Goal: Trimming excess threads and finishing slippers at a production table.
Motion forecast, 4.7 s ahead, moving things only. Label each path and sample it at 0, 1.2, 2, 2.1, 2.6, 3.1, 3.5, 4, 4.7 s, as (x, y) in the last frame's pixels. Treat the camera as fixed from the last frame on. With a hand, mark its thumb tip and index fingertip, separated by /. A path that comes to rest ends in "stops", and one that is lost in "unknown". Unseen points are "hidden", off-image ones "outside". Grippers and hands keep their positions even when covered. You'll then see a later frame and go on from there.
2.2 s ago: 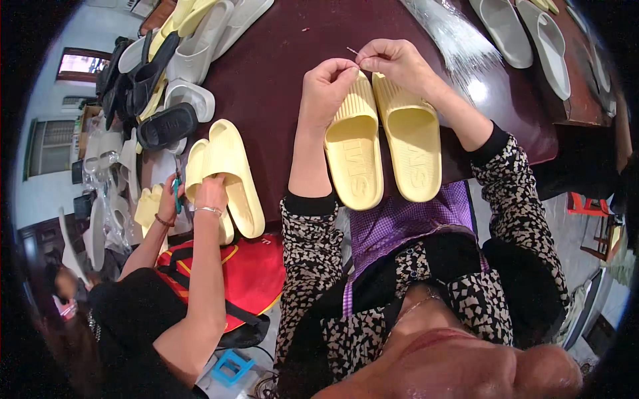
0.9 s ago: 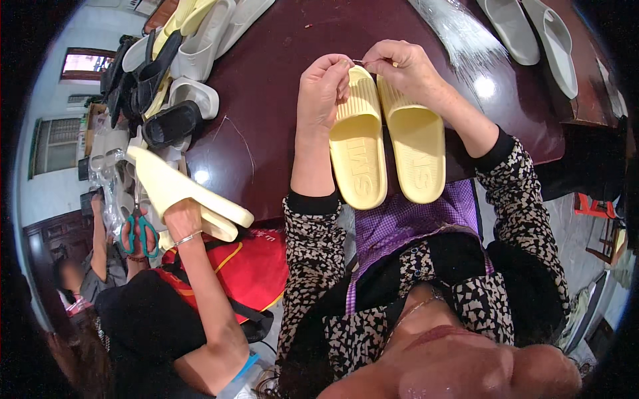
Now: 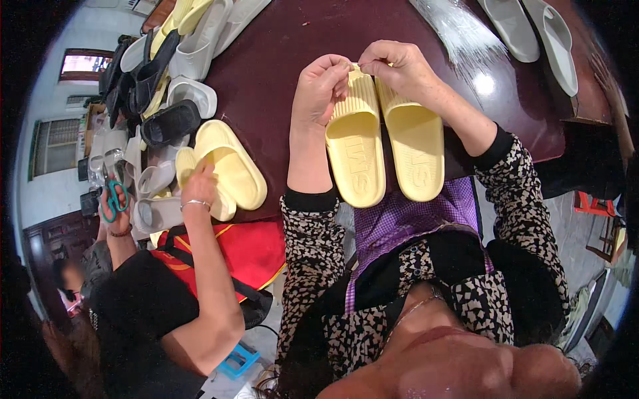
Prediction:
yellow slide slipper: (354, 140) (357, 128) (479, 24) (519, 10) hidden hidden hidden hidden hidden
yellow slide slipper: (413, 135) (412, 115) (520, 33) (548, 29) hidden hidden hidden hidden hidden
left hand: (346, 64)/(350, 67) (306, 53)/(308, 48) (307, 61)/(310, 58) (314, 67)/(317, 65) (354, 71)/(358, 70) (356, 66)/(361, 67) (355, 66)/(360, 65) (438, 79)/(440, 69) (420, 88)/(422, 87)
right hand: (365, 65)/(363, 63) (390, 131)/(386, 118) (503, 36)/(498, 30) (540, 63)/(535, 54) (467, 62)/(469, 60) (456, 71)/(460, 57) (468, 81)/(465, 67) (466, 101)/(461, 85) (427, 39)/(420, 19)

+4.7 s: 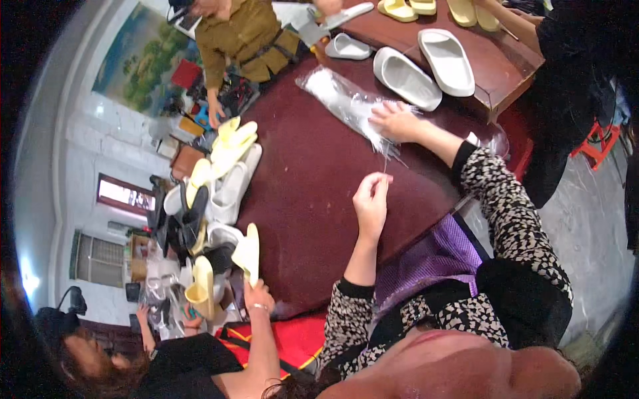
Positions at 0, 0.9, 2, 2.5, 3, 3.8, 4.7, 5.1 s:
thin clear plastic tie: (385, 165) (349, 235) (321, 231) (296, 249) (329, 234) (298, 256) (295, 240) (298, 205)
yellow slide slipper: hidden hidden (345, 166) (349, 172) (353, 214) (325, 242) (336, 213) (317, 220)
yellow slide slipper: hidden hidden (308, 169) (307, 172) (329, 188) (317, 194) (355, 163) (373, 139)
left hand: (383, 179)/(385, 177) (326, 257)/(328, 253) (334, 242)/(336, 238) (310, 257)/(314, 254) (337, 255)/(343, 249) (321, 272)/(320, 262) (331, 251)/(327, 244) (280, 257)/(278, 250)
right hand: (382, 132)/(370, 119) (375, 131)/(366, 115) (377, 224)/(372, 221) (336, 157)/(328, 152) (319, 197)/(323, 188) (333, 145)/(334, 137) (363, 133)/(361, 139) (386, 102)/(381, 105)

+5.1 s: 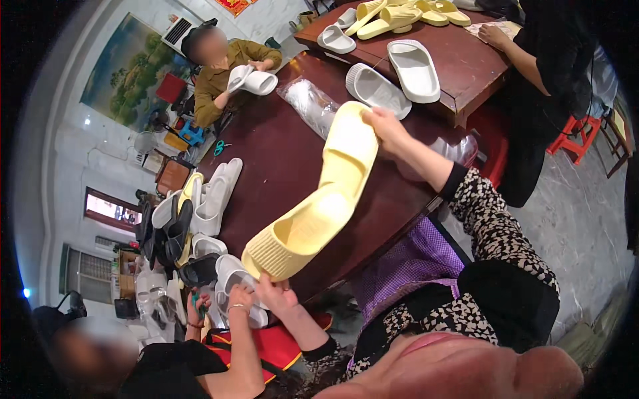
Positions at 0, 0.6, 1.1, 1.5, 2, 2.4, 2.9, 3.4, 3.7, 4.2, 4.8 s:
thin clear plastic tie: (279, 220) (281, 178) (296, 159) (285, 167) (309, 170) (271, 221) (361, 231) (341, 207) (332, 200) (335, 196) (335, 207)
yellow slide slipper: (298, 234) (328, 228) (319, 231) stops
yellow slide slipper: (348, 152) (361, 194) (332, 199) stops
left hand: (266, 271)/(263, 264) (291, 196)/(291, 196) (292, 182)/(295, 185) (294, 190)/(298, 187) (299, 197)/(301, 192) (316, 220)/(319, 211) (344, 249)/(343, 243) (330, 219)/(330, 220) (326, 213)/(326, 215) (323, 209)/(321, 208) (332, 215)/(330, 211)
right hand: (360, 114)/(356, 117) (321, 156)/(325, 157) (299, 178)/(291, 174) (299, 183)/(297, 177) (315, 137)/(324, 149) (327, 123)/(333, 139) (354, 197)/(362, 200) (344, 178)/(348, 173) (334, 179)/(333, 174) (326, 144)/(335, 141) (293, 183)/(295, 183)

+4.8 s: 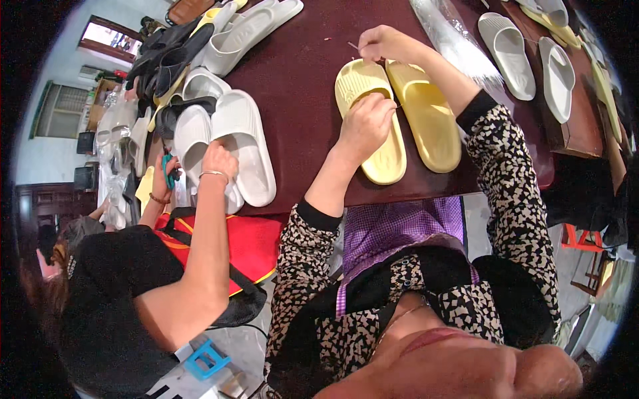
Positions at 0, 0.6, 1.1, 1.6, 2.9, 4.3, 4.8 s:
thin clear plastic tie: (395, 105) (383, 62) (372, 51) (378, 53) (369, 58) (373, 54) (374, 52)
yellow slide slipper: (370, 122) (370, 122) (384, 142) (386, 145) (389, 141) (399, 128) (413, 122)
yellow slide slipper: (424, 113) (429, 116) (436, 131) (436, 127) (440, 131) (450, 104) (451, 94)
left hand: (391, 111)/(392, 107) (398, 111)/(401, 104) (373, 69)/(375, 65) (364, 63)/(367, 62) (359, 62)/(360, 61) (351, 53)/(354, 53) (351, 51)/(353, 46)
right hand: (362, 54)/(362, 55) (364, 48)/(364, 51) (377, 55)/(376, 60) (389, 58)/(386, 60) (379, 67)/(377, 67) (423, 118)/(420, 115) (414, 105)/(419, 103)

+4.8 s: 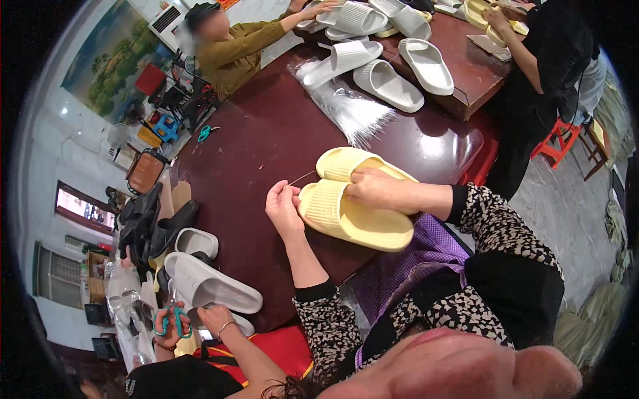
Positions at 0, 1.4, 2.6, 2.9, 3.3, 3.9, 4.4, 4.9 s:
yellow slide slipper: (354, 216) (422, 79) (440, 80) stops
yellow slide slipper: (367, 177) (442, 63) (446, 64) stops
thin clear plastic tie: hidden hidden hidden hidden (362, 155) (356, 168) (377, 182) (342, 258)
left hand: (286, 186)/(286, 181) (294, 221)/(296, 220) (312, 202)/(313, 199) (317, 201)/(316, 197) (360, 158)/(357, 152) (351, 158)/(349, 157) (382, 193)/(382, 192) (326, 270)/(325, 266)
right hand: (351, 200)/(355, 194) (424, 42)/(418, 35) (366, 150)/(371, 145) (370, 147)/(376, 145) (373, 156)/(377, 159) (365, 133)/(362, 134) (358, 143)/(348, 133) (361, 138)/(348, 129)

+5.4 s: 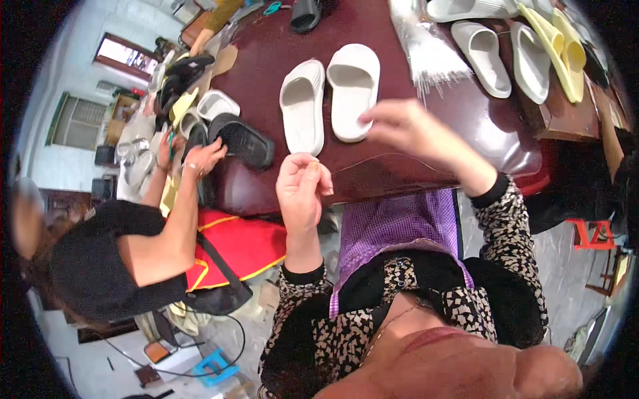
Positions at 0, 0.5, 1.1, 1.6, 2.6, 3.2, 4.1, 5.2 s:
thin clear plastic tie: (324, 165) (363, 142) (440, 125) (422, 121) (416, 180) (412, 167) (397, 109) (366, 57)
white slide slipper: (303, 108) (303, 108) (307, 97) (320, 95) (360, 108) stops
white slide slipper: (353, 92) (353, 92) (346, 89) (356, 97) (405, 115) stops
left hand: (312, 162)/(313, 158) (346, 127)/(347, 123) (333, 85)/(317, 85) (337, 78)/(329, 80) (405, 142)/(408, 144) (386, 172)/(385, 167) (375, 109)/(371, 109) (391, 120)/(392, 116)
right hand: (375, 131)/(366, 120) (373, 153)/(366, 153) (437, 115)/(434, 116) (425, 132)/(422, 133) (450, 85)/(445, 83) (432, 143)/(429, 142) (431, 92)/(430, 86) (387, 65)/(376, 54)

